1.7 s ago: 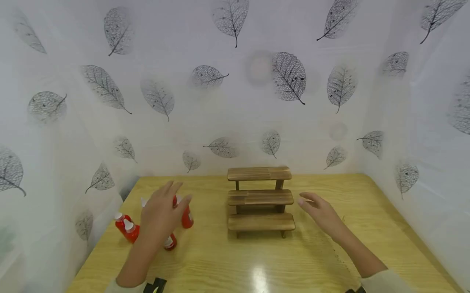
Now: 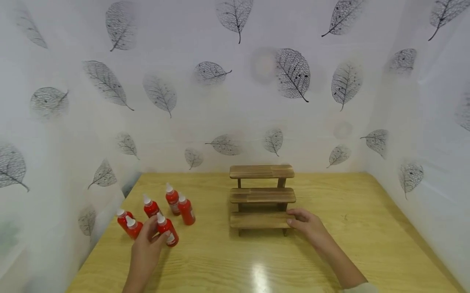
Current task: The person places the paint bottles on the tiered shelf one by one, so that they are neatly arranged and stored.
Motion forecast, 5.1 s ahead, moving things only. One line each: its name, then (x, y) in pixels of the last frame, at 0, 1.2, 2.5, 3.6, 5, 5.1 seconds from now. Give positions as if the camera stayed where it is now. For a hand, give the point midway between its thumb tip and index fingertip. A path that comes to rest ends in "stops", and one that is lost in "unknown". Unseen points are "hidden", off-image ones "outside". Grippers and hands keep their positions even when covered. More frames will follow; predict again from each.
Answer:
red paint bottle with white nozzle: (167, 230) (220, 189) (275, 155) stops
left hand: (164, 223) (218, 180) (277, 144) (218, 166) (183, 203) (183, 203)

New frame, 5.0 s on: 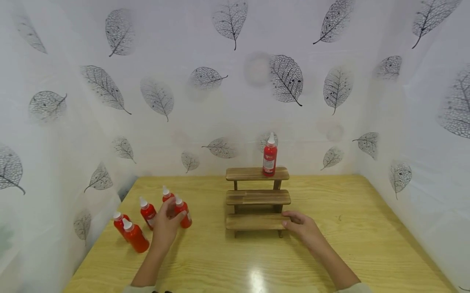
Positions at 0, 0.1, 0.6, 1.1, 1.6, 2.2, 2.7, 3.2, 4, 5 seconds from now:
red paint bottle with white nozzle: (183, 212) (183, 212) (188, 204) (208, 184) (234, 165) (252, 159) stops
left hand: (180, 205) (180, 205) (184, 194) (206, 173) (233, 154) (253, 147) (253, 146) (240, 151) (177, 191) (123, 217)

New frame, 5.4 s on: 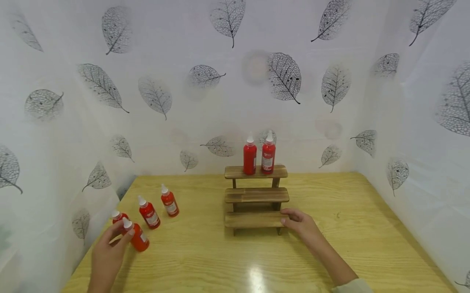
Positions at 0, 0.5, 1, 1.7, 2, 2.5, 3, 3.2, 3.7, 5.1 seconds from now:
red paint bottle with white nozzle: (137, 235) (136, 235) (150, 226) (195, 203) (219, 193) (252, 182) (267, 181) stops
left hand: (126, 223) (129, 227) (144, 217) (193, 193) (219, 183) (253, 173) (269, 171) (271, 172) (266, 173) (110, 208)

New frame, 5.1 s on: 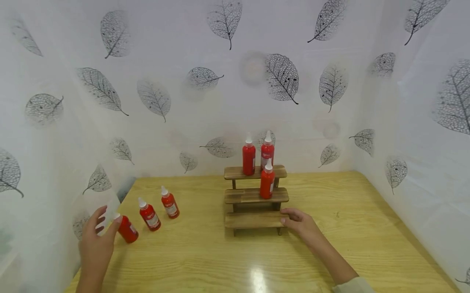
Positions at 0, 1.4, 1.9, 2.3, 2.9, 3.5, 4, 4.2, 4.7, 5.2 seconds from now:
red paint bottle with white nozzle: (126, 229) (127, 215) (155, 199) (193, 187) (235, 182) (247, 181) stops
left hand: (110, 211) (118, 207) (149, 190) (189, 179) (234, 173) (248, 173) (243, 174) (235, 176) (206, 185) (170, 195)

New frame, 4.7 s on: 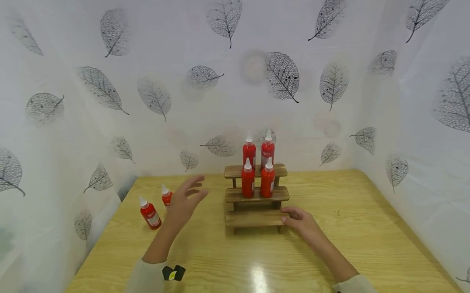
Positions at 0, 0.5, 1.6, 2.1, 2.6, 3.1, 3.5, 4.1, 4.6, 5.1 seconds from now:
red paint bottle with white nozzle: (150, 213) hidden (149, 214) (150, 214) (146, 207) (171, 201) (208, 203) (246, 205) (268, 204) (269, 205)
left hand: (206, 183) (170, 194) (143, 206) (144, 207) (139, 199) (166, 195) (205, 195) (246, 198) (269, 197) (271, 200)

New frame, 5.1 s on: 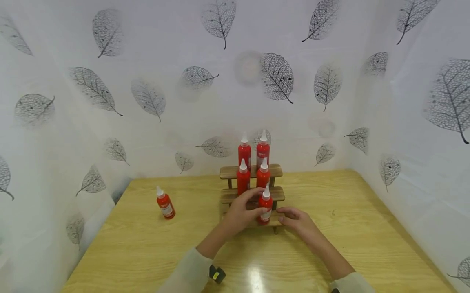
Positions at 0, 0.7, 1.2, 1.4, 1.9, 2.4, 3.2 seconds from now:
red paint bottle with white nozzle: (165, 204) (165, 204) (165, 204) (165, 204) (165, 204) (166, 204) (186, 204)
left hand: (266, 200) (228, 202) (194, 204) (178, 201) (158, 195) (161, 196) (184, 195)

